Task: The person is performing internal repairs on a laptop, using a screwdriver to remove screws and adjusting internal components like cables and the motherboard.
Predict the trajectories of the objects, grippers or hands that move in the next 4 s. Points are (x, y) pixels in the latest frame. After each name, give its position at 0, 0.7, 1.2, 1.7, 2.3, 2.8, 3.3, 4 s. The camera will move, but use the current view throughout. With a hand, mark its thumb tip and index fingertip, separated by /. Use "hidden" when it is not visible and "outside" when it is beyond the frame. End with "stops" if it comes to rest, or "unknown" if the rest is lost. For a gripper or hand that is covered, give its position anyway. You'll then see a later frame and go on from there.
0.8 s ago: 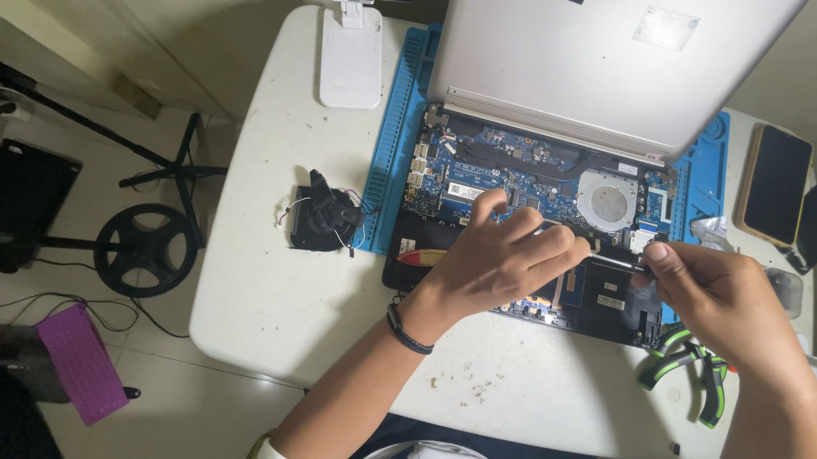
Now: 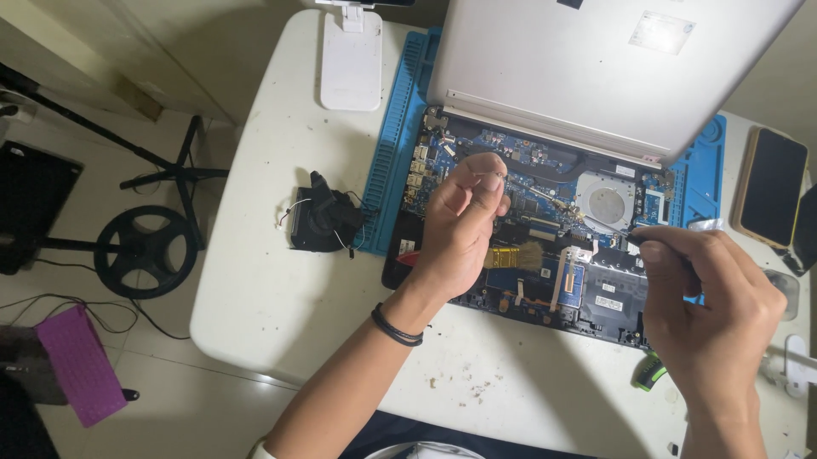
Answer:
thin metal screwdriver: (603, 224) (601, 220) (614, 215) (559, 166) (507, 147) (459, 136) (456, 131) (472, 121)
left hand: (498, 182)/(504, 174) (501, 185)/(511, 180) (494, 183)/(506, 182) (426, 181)/(444, 165) (430, 187)/(442, 157) (418, 187)/(443, 158) (415, 187)/(440, 154) (414, 187)/(438, 152)
right hand: (662, 239)/(644, 241) (669, 234)/(651, 235) (684, 226)/(668, 227) (611, 156)/(595, 164) (569, 125)/(536, 143) (504, 77)/(508, 131) (489, 79)/(499, 107) (489, 98)/(507, 98)

